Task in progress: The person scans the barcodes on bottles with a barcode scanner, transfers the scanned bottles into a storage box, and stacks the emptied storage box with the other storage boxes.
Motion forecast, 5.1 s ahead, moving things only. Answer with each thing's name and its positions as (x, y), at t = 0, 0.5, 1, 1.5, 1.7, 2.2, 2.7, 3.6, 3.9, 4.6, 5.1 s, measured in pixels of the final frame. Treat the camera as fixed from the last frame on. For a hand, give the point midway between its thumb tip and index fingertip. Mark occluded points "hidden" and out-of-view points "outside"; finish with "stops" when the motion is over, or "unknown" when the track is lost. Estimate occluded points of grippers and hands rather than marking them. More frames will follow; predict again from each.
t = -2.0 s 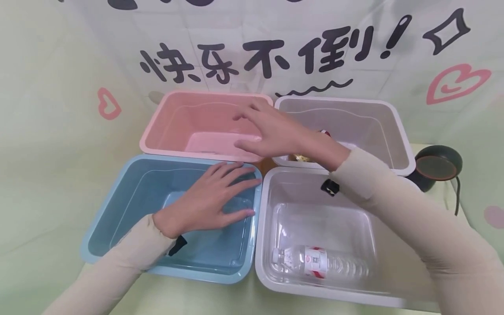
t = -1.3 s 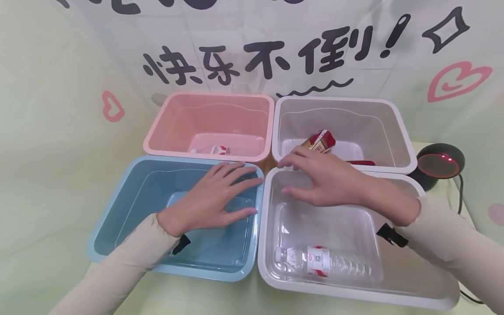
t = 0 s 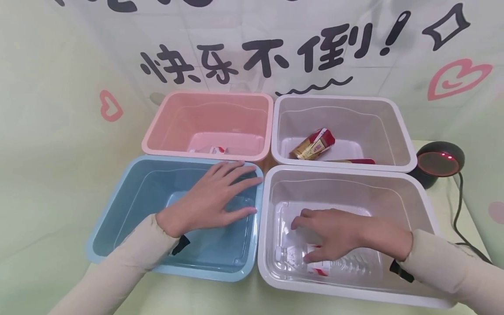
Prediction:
clear water bottle with red and white label: (324, 262) (323, 258) (323, 255) (321, 246) (322, 239) (332, 224) (346, 211) (399, 183) (421, 178) (451, 176) (460, 179)
right hand: (291, 244) (295, 257) (296, 256) (292, 246) (293, 239) (299, 224) (314, 211) (370, 180) (392, 169) (442, 158) (454, 160)

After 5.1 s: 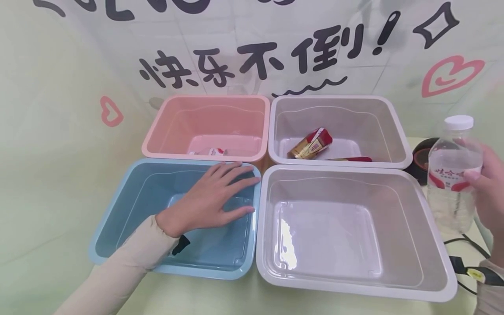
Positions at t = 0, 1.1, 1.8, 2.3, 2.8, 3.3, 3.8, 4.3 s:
clear water bottle with red and white label: (454, 175) (455, 180) (452, 176) (449, 174) (450, 172) (445, 173) stops
right hand: (447, 156) (451, 167) (454, 163) (446, 166) (439, 168) (431, 171) stops

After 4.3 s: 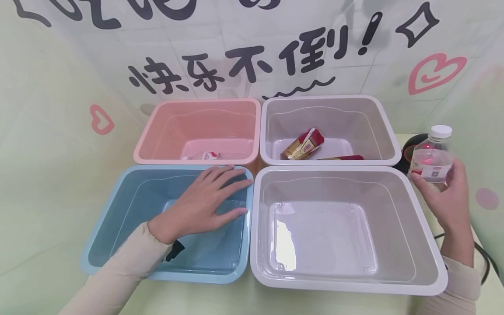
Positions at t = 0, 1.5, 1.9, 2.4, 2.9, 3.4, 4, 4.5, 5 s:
clear water bottle with red and white label: (430, 168) (430, 165) (433, 156) (429, 147) (417, 133) (382, 116) (329, 103) (283, 98) (252, 105)
right hand: (418, 166) (420, 163) (423, 156) (418, 145) (406, 134) (371, 117) (315, 107) (273, 98) (243, 100)

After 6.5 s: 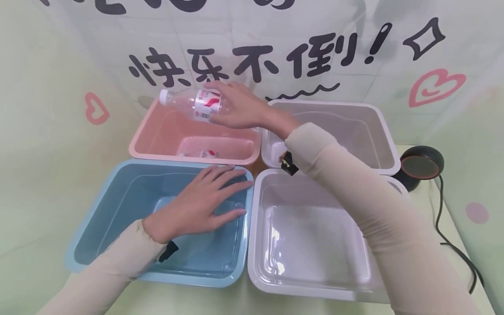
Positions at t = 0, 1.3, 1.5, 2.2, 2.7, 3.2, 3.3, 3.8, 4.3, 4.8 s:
clear water bottle with red and white label: (206, 104) (217, 144) stops
large light gray storage box: (337, 234) (337, 234) (337, 234) (337, 234) (337, 234) (337, 234) (337, 234) (340, 236) (350, 237) (358, 239)
right hand: (200, 103) (252, 119) (274, 125) (361, 143) (398, 176) (409, 204) (408, 207) (404, 213) (414, 220) (424, 223)

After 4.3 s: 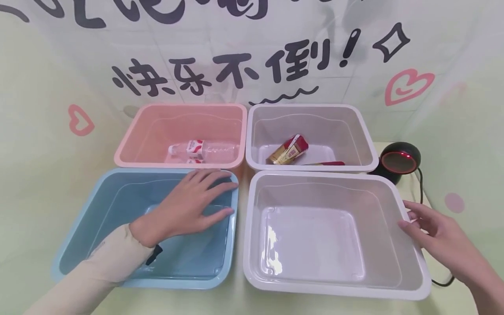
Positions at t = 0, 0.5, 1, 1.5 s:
large light gray storage box: (331, 233) (338, 234) (346, 237) hidden
left hand: (227, 199) (230, 197) (250, 199) unknown
right hand: (391, 213) (400, 215) (410, 219) unknown

